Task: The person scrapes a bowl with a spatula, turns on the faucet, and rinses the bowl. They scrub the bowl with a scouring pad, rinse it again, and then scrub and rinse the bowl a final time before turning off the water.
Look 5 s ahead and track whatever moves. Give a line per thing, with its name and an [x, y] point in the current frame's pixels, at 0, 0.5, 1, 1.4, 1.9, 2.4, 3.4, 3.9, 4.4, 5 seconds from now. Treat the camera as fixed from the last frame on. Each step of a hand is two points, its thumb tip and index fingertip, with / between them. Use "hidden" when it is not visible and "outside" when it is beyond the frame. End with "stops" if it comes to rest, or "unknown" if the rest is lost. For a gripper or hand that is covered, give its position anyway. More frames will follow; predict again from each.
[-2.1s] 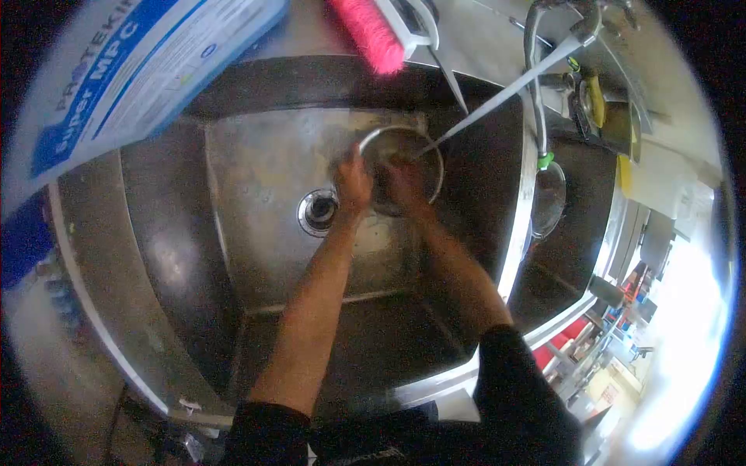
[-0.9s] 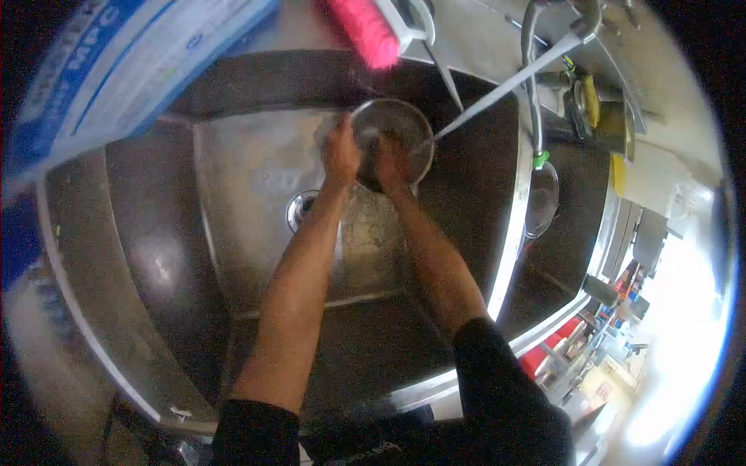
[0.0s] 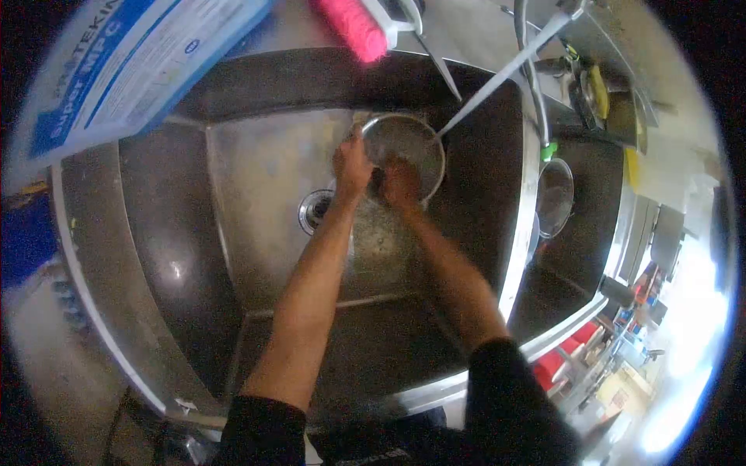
stainless steel bowl: [401, 160] [402, 150] [402, 142] [401, 148] [401, 148] [399, 144] [400, 147] [402, 157] [400, 150] [400, 150]
left hand: [362, 149]/[360, 121] [362, 138]/[351, 117] [361, 145]/[347, 122] [360, 145]/[353, 124] [366, 120]/[365, 108] [360, 132]/[356, 111] [361, 134]/[357, 111] stops
right hand: [384, 158]/[385, 150] [393, 158]/[397, 144] [395, 140]/[398, 126] [396, 163]/[399, 155] [404, 146]/[409, 143] [399, 137]/[395, 138] [393, 146]/[397, 144] [391, 144]/[395, 138] [386, 149]/[388, 144] [392, 149]/[394, 142]

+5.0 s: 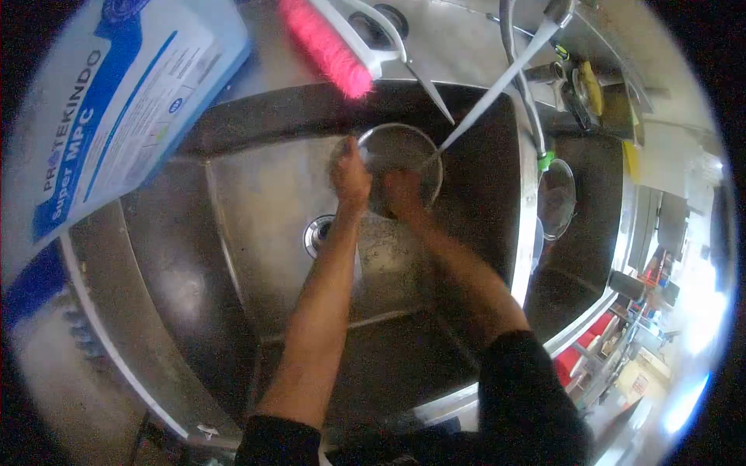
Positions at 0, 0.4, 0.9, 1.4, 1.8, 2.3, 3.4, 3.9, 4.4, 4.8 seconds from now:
stainless steel bowl: [397, 170] [396, 166] [398, 165] [397, 165] [397, 167] [397, 166] [369, 207] [361, 228] [492, 248] [528, 269]
steel wool scouring pad: [387, 190] hidden hidden hidden [380, 179] hidden [401, 247] [458, 287] [532, 330] hidden
left hand: [357, 161]/[349, 134] [355, 156]/[348, 132] [357, 160]/[350, 132] [355, 156]/[353, 136] [361, 158]/[351, 132] [358, 157]/[349, 132] [349, 218]/[352, 210] [326, 302]/[281, 305] [492, 353]/[460, 375] [528, 345]/[526, 338]
right hand: [390, 168]/[391, 160] [392, 159]/[393, 149] [389, 155]/[388, 143] [384, 158]/[386, 145] [387, 166]/[390, 148] [389, 161]/[392, 156] [392, 243]/[396, 234] [453, 285]/[459, 266] [520, 341]/[535, 287] [458, 335]/[485, 217]

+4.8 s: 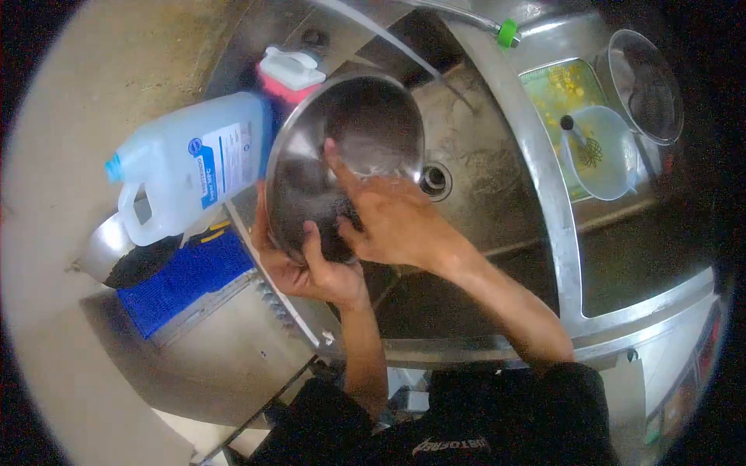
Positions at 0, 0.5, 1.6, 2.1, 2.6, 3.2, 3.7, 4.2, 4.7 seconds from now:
stainless steel bowl: [344, 165] [356, 172] [452, 121] [455, 106] [447, 101] [450, 105] [446, 106] [460, 104] [465, 101]
steel wool scouring pad: hidden hidden [471, 141] [464, 111] hidden hidden hidden hidden hidden
left hand: [311, 217]/[266, 203] [322, 219]/[283, 212] [418, 122]/[403, 110] [428, 118]/[415, 105] [421, 109]/[398, 95] [420, 111]/[403, 96] [417, 111]/[401, 99] [462, 162]/[459, 151] [464, 141]/[465, 139]
right hand: [351, 222]/[342, 140] [367, 227]/[365, 177] [459, 137]/[466, 124] [458, 105]/[459, 94] [446, 106]/[441, 95] [452, 107]/[454, 97] [457, 101]/[456, 88] [459, 94]/[454, 78] [447, 98]/[453, 101]

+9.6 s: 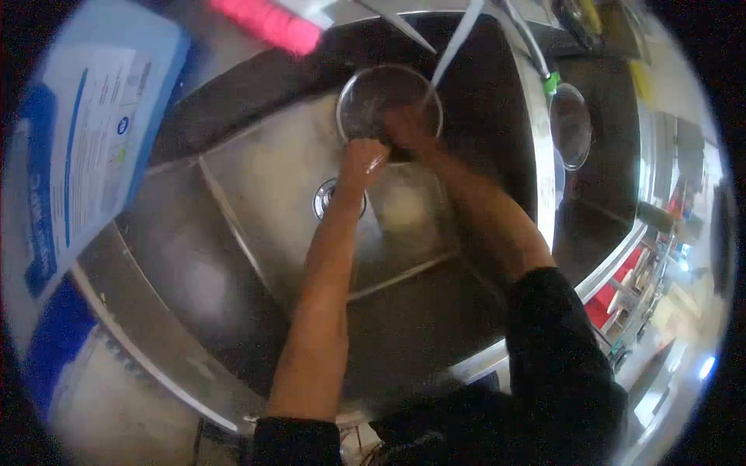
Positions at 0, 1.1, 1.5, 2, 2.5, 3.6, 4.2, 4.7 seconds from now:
stainless steel bowl: [389, 114] [390, 114] [389, 113] [389, 112] [384, 113] [408, 140] [392, 104] [441, 138]
steel wool scouring pad: hidden hidden hidden hidden hidden [502, 306] [519, 310] [532, 305]
left hand: [383, 157]/[382, 152] [380, 155]/[375, 156] [379, 156]/[375, 157] [383, 159]/[376, 157] [368, 163]/[372, 157] [388, 166]/[403, 147] [405, 85]/[404, 86] [423, 185]/[418, 173]
right hand: [388, 111]/[388, 103] [380, 113]/[377, 106] [376, 109]/[373, 100] [384, 105]/[381, 98] [378, 110]/[377, 106] [505, 318]/[495, 297] [521, 312]/[515, 297] [532, 301]/[527, 289]

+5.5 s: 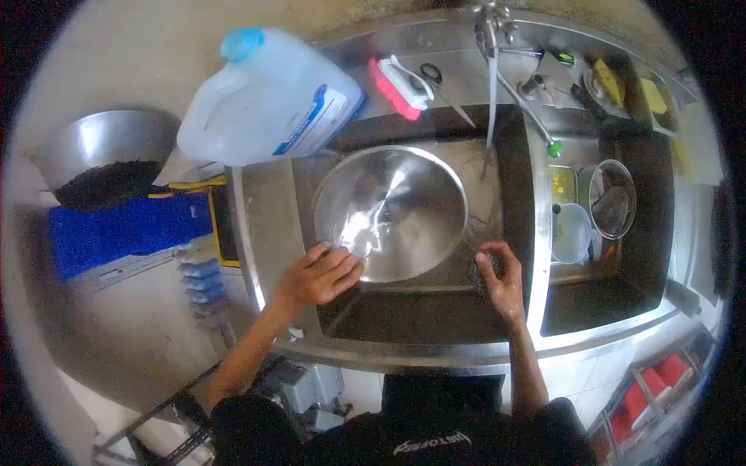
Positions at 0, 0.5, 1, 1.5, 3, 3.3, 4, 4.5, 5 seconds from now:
stainless steel bowl: [390, 213] [363, 239] [443, 280] [341, 315] [349, 277] [393, 262] [455, 209] [460, 178] [474, 190]
steel wool scouring pad: [487, 269] [560, 204] [566, 69] stops
left hand: [347, 268]/[359, 263] [321, 259]/[323, 245] [437, 393]/[453, 388] [368, 440]/[370, 436] [352, 424]/[361, 410] [385, 418]/[389, 405] [424, 356]/[448, 342] [430, 274]/[450, 263] [437, 218]/[447, 214]
right hand: [479, 253]/[483, 248] [554, 188]/[558, 183] [565, 79]/[570, 58] [554, 270]/[537, 219] [447, 300]/[386, 256] [472, 280]/[414, 236] [508, 249]/[476, 208] [500, 216]/[491, 200] [583, 150]/[583, 139]

